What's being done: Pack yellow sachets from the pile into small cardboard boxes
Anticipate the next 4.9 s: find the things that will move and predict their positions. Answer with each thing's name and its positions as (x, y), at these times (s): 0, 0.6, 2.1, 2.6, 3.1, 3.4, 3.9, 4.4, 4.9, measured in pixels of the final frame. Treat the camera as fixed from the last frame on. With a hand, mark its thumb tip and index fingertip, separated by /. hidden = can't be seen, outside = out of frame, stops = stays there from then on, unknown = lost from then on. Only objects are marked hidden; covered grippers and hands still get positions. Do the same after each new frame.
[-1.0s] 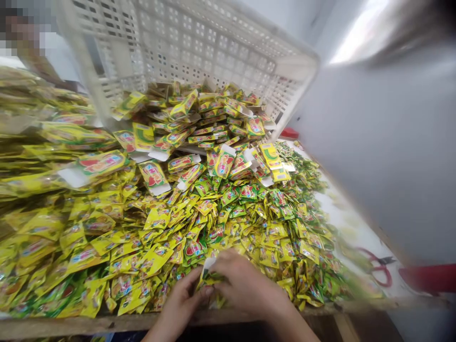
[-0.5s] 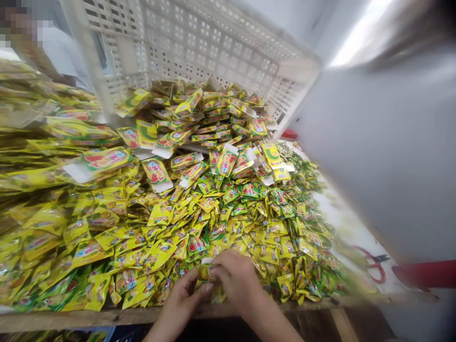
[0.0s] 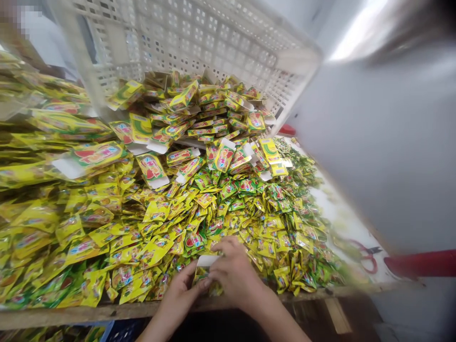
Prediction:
small yellow cardboard box: (152, 169) (152, 169) (152, 169) (152, 169) (152, 169) (152, 169) (152, 169) (147, 168) (145, 194)
yellow sachets: hidden hidden (261, 251) (245, 253) (238, 253) (233, 258) (229, 250) (234, 255) (242, 240)
left hand: (211, 278)/(213, 261) (198, 271)/(207, 264) unknown
right hand: (211, 272)/(210, 277) (218, 266)/(217, 266) (264, 245)/(267, 243) (256, 242)/(256, 236) (243, 252)/(249, 248) (234, 254)/(240, 251) (229, 251)/(232, 241) (231, 255)/(230, 253) (244, 238)/(244, 238)

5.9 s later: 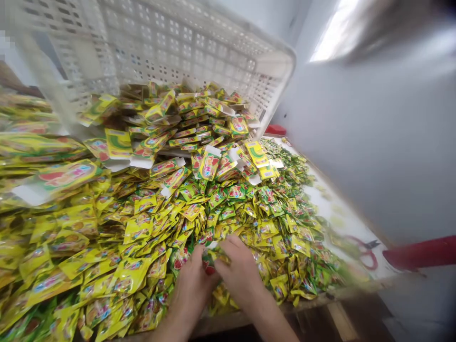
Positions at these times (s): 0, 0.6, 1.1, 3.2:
small yellow cardboard box: (209, 259) (200, 292) (199, 298) hidden
left hand: (214, 268)/(212, 259) (208, 295)/(209, 275) (201, 294)/(207, 275) (181, 300)/(185, 291)
right hand: (221, 257)/(216, 259) (198, 301)/(197, 301) (204, 291)/(202, 292) (218, 252)/(231, 259)

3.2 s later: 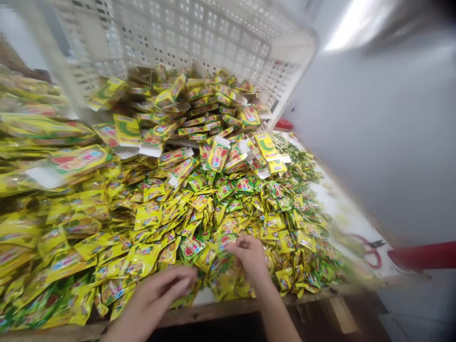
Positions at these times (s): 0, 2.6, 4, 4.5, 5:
small yellow cardboard box: (73, 163) (202, 278) (211, 284) (209, 281) (206, 286)
yellow-green sachets: (227, 246) (241, 242) hidden hidden hidden
left hand: (192, 285)/(195, 277) (192, 270)/(192, 274) (203, 281)/(212, 262) (204, 272)/(207, 260) (204, 291)/(210, 280)
right hand: (227, 243)/(239, 250) (240, 245)/(239, 244) (221, 273)/(221, 271) (211, 271)/(211, 266) (217, 289)/(212, 279)

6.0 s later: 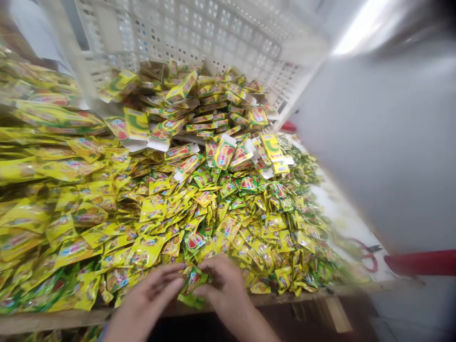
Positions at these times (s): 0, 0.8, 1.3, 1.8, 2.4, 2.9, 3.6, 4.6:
small yellow cardboard box: (167, 131) (167, 131) (167, 131) (157, 218) (205, 263) (198, 273) (202, 274) (199, 278)
yellow-green sachets: (194, 283) (224, 231) (232, 239) (241, 248) (209, 254) hidden hidden hidden
left hand: (190, 278)/(190, 268) (226, 235)/(222, 237) (169, 167)/(167, 166) (142, 207)/(140, 198) (210, 271)/(208, 243) (207, 279)/(209, 267) (205, 275)/(208, 259) (194, 267)/(197, 258)
right hand: (194, 292)/(199, 275) (231, 234)/(233, 233) unknown

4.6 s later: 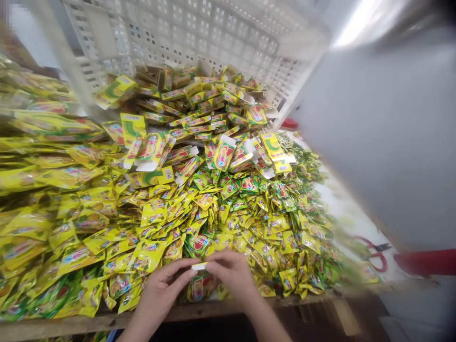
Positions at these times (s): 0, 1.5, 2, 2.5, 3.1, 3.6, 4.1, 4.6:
small yellow cardboard box: (133, 153) (133, 153) (133, 153) (133, 153) (133, 153) (133, 153) (133, 153) (114, 151)
green watermelon-print sachets: (199, 243) (199, 243) (197, 244) (219, 245) (243, 241) (231, 241) (225, 246) (227, 253)
left hand: (196, 271)/(200, 261) (198, 283)/(205, 269) unknown
right hand: (208, 265)/(207, 262) (211, 279)/(207, 275) (211, 243)/(198, 238) (238, 238)/(238, 236) (259, 239)/(261, 238) (237, 237)/(237, 236) (230, 248)/(235, 252) (230, 251)/(231, 249)

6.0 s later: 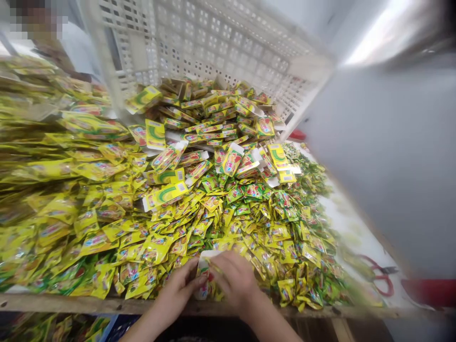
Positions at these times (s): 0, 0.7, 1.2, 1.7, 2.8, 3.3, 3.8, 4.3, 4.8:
green watermelon-print sachet: (253, 191) (253, 191) (253, 191) (253, 191) (253, 191) (253, 191) (254, 191) (253, 232) (213, 263)
left hand: (209, 276)/(214, 256) (205, 278)/(212, 259) (209, 286)/(215, 264) (211, 282)/(214, 262) (203, 274)/(207, 264) (207, 271)/(211, 272) (204, 289)/(213, 281) (206, 285)/(208, 267) (208, 276)/(208, 255)
right hand: (217, 274)/(210, 263) (216, 275)/(208, 267) (216, 277)/(207, 270) (209, 273)/(210, 281) (218, 268)/(214, 269) (212, 270)/(214, 269) (251, 207)/(246, 204) (250, 230)/(250, 222) (206, 264)/(202, 266)

